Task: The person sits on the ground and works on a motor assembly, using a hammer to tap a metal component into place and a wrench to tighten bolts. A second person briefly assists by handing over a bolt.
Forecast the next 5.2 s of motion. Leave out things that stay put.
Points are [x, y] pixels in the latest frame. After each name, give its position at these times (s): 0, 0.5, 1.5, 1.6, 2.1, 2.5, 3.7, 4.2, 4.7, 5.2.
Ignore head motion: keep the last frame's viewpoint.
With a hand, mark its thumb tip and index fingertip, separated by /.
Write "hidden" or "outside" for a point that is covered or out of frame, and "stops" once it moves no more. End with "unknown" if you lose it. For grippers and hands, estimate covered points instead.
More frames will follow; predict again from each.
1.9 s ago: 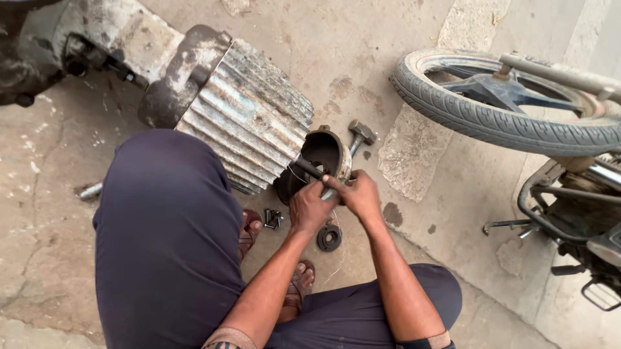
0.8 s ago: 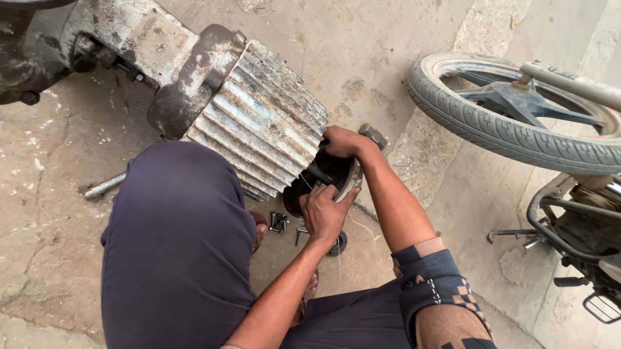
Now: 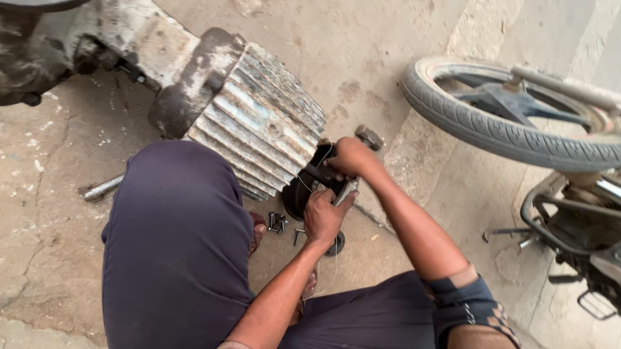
thin white wire: [328, 158] [311, 183] [314, 189] [314, 190] [353, 111] [333, 104] [398, 162] [404, 147] [346, 124] [369, 157]
left hand: [355, 198]/[332, 211] [354, 196]/[332, 206] [344, 196]/[337, 195] [346, 195]/[339, 192] [356, 195]/[332, 205] [339, 193]/[339, 187] [340, 182]/[323, 177] [345, 182]/[324, 172] [357, 191]/[320, 174] [359, 193]/[321, 175]
right hand: [322, 160]/[336, 165] [322, 152]/[329, 158] [311, 171]/[320, 168] [312, 144]/[315, 147] [335, 133]/[348, 134] [309, 148]/[315, 142] [348, 157]/[346, 160] [345, 147]/[348, 146] [336, 162]/[330, 151] [340, 168]/[343, 159]

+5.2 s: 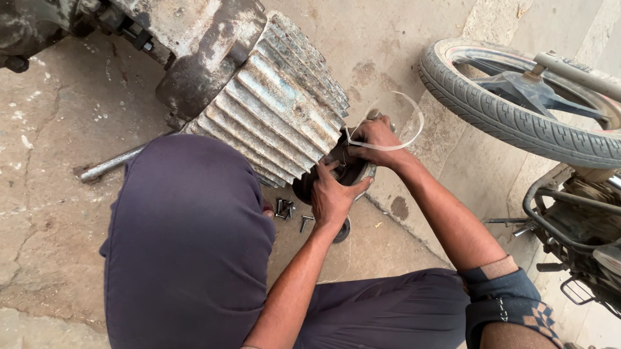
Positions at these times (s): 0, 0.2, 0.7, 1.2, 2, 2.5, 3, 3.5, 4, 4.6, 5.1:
round metal motor end cover: [338, 169] [337, 169] [336, 168] [328, 166] [317, 164] [321, 164] [331, 167] [341, 166] [343, 168] [343, 169] [327, 168]
thin white wire: [403, 144] [396, 150] [342, 147] [337, 147] [322, 199] [348, 183] [348, 193] [350, 194] [359, 193] [367, 199] [356, 202]
left hand: [371, 180]/[332, 161] [370, 180]/[331, 160] [369, 182]/[330, 154] [342, 173]/[326, 154] [319, 158]/[309, 149] [322, 161]/[307, 174] [338, 168]/[312, 179] [352, 169]/[325, 177] [355, 172]/[327, 179] [355, 174]/[328, 173] [284, 172]/[292, 176]
right hand: [350, 153]/[352, 144] [352, 156]/[353, 146] [346, 168]/[343, 153] [369, 158]/[365, 147] [320, 159]/[320, 157] [441, 233]/[449, 233] [343, 192]/[356, 153] [329, 176]/[324, 183] [346, 175]/[346, 192] [331, 209]/[347, 160] [376, 144]/[365, 136]

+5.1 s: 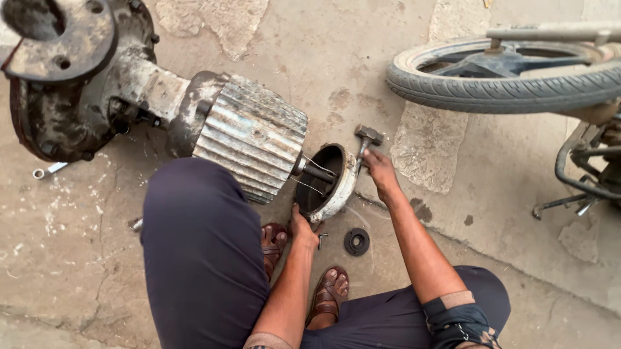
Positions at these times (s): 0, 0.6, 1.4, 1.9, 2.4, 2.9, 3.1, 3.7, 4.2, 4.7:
round metal motor end cover: [327, 182] [321, 171] [310, 177] [317, 174] [309, 174] [293, 166] [288, 166] [279, 164] [282, 163] [288, 164]
thin white wire: [349, 199] [349, 199] [349, 199] [349, 199] [349, 199] [338, 206] [340, 204] [353, 187] [365, 195] [352, 194]
left hand: [292, 195]/[304, 199] [278, 183]/[294, 174] [267, 192]/[283, 175] [278, 191]/[291, 174] [269, 194]/[284, 175] [259, 179]/[281, 164] [258, 180]/[282, 164] [250, 185]/[273, 163] [250, 188]/[274, 165] [257, 184]/[283, 163]
right hand: [357, 148]/[351, 145] [325, 147]/[348, 133] [314, 135]/[325, 148] [326, 136]/[331, 148] [321, 160]/[325, 138] [311, 200]/[334, 163] [315, 208]/[324, 196] [356, 186]/[367, 200] [368, 178]/[376, 173] [294, 196]/[309, 178]

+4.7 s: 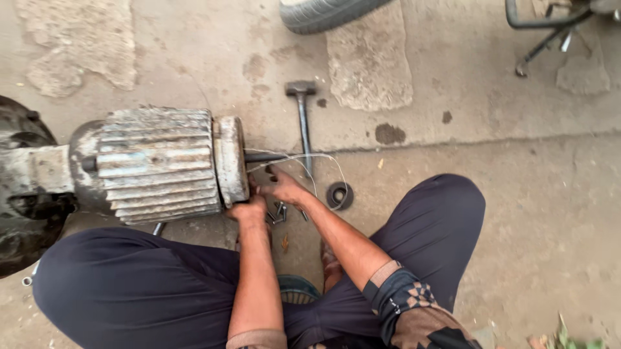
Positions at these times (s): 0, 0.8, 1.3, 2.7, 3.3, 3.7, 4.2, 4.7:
round metal motor end cover: [231, 161] [229, 162] [231, 164] [239, 162] [245, 165] [249, 162] [251, 167] [244, 166]
thin white wire: [306, 157] [306, 157] [306, 157] [295, 164] [299, 165] [305, 163] [304, 165] [297, 165]
left hand: [212, 195]/[226, 163] [229, 128]/[225, 111] [223, 150]/[222, 135] [240, 154]/[244, 126] [246, 155]/[247, 128] [257, 157]/[259, 119] [251, 162]/[265, 127] [241, 169]/[255, 138]
right hand: [253, 187]/[266, 161] [237, 193]/[248, 164] [243, 205]/[248, 166] [295, 169]/[302, 172] [304, 164]/[310, 167] [309, 162]/[315, 162] [307, 165]/[314, 164] [299, 168]/[306, 168]

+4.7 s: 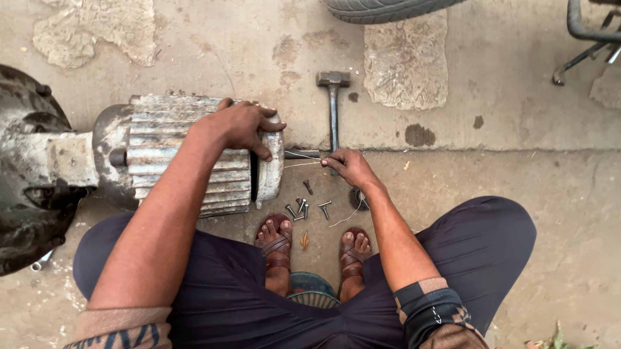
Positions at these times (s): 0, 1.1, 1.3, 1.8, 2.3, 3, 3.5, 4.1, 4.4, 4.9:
round metal motor end cover: [271, 160] [290, 166] [287, 161] [275, 158] [274, 160] [261, 167] [260, 169] [263, 171] [269, 167] [291, 164]
thin white wire: [322, 161] [308, 169] [303, 167] [301, 168] [298, 166] [295, 167] [294, 169] [308, 167] [334, 166] [334, 166]
left hand: [269, 164]/[283, 130] [304, 166]/[300, 128] [293, 160]/[295, 132] [266, 167]/[270, 140] [267, 160]/[263, 139] [286, 131]/[277, 116] [280, 138]/[270, 118] [286, 134]/[274, 114] [289, 147]/[280, 126] [297, 142]/[299, 125]
right hand: [323, 163]/[328, 162] [298, 164]/[303, 162] [297, 169]/[304, 170] [287, 163]/[285, 170] [271, 175]/[279, 162] [277, 166]/[274, 178] [277, 169]/[286, 176] [307, 167]/[316, 168] [297, 167]/[269, 173] [307, 162]/[280, 161]

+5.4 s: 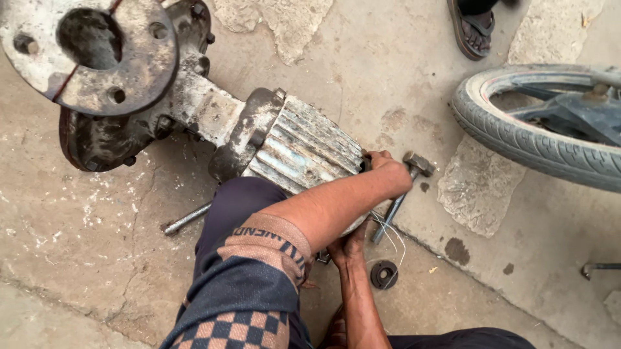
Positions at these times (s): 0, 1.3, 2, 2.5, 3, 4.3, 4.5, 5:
round metal motor end cover: [358, 215] [333, 200] [322, 197] stops
metal-handled hammer: [407, 186] [397, 190] [404, 230] [366, 221] [389, 284] [343, 259] [318, 257] [320, 246]
left hand: [382, 199]/[368, 186] [364, 179]/[364, 156] [342, 210]/[342, 156] [343, 210]/[345, 157] [345, 207]/[338, 162] [341, 205]/[343, 156] [343, 206]/[335, 160] [342, 207]/[338, 160]
right hand: [372, 219]/[338, 201] [384, 189]/[395, 203] [396, 223]/[387, 229] [360, 216]/[351, 215] [370, 290]/[370, 323] [328, 253]/[330, 259] [308, 259]/[309, 254] [304, 254]/[305, 253]

